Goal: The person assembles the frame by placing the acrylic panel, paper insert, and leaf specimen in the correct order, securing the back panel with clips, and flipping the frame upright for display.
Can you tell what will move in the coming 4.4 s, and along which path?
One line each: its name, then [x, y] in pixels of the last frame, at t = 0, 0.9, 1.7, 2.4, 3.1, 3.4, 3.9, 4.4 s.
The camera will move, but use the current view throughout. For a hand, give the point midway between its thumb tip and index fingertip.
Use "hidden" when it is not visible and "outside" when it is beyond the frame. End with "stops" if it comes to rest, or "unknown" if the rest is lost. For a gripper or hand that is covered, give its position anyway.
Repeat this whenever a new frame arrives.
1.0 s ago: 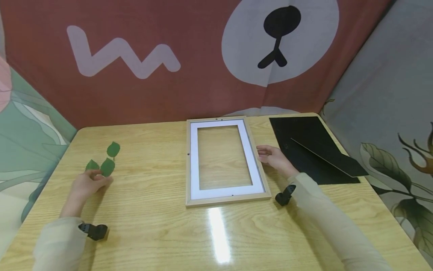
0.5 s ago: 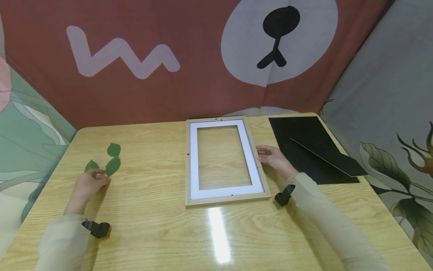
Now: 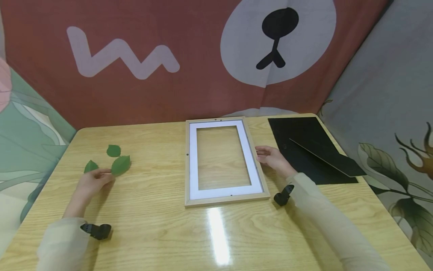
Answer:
green leaf: [121, 165] [168, 148] [200, 132] [213, 135] [217, 141] stops
left hand: [113, 173] [163, 159] [195, 142] [208, 144] [209, 144] [208, 143] [204, 142] [188, 149]

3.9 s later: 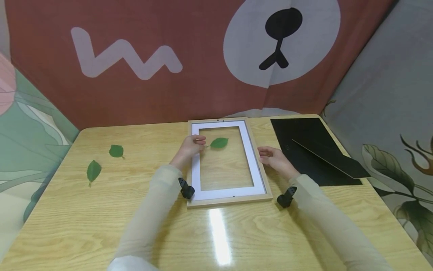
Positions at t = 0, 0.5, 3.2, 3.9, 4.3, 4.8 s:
green leaf: [93, 170] [93, 170] hidden hidden [98, 168] [106, 156]
left hand: [206, 143] [190, 149] unknown

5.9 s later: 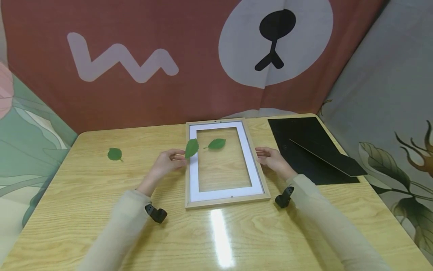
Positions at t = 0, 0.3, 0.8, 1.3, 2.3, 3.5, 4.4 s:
green leaf: [192, 148] [204, 149] [218, 149] [224, 151] stops
left hand: [187, 157] [199, 157] [212, 156] [215, 157] [201, 155] [115, 160] [123, 158]

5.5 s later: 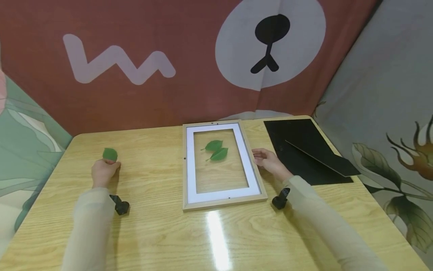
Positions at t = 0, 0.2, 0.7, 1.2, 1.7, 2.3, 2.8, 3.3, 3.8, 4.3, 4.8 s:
green leaf: [110, 154] [123, 152] [127, 152] [136, 147] [157, 138] [188, 149] [199, 161] [209, 168] [218, 169] stops
left hand: [119, 165] [118, 167] [120, 165] [126, 155] [146, 144] [175, 145] [188, 150] [200, 154] [208, 159] stops

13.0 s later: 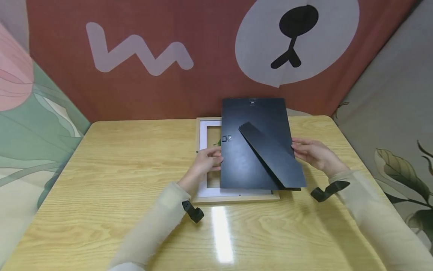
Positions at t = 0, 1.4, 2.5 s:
black back panel with stand: [257, 143] [240, 148] [234, 152]
left hand: [224, 153] [205, 159] [197, 158]
right hand: [291, 142] [276, 144] [266, 146]

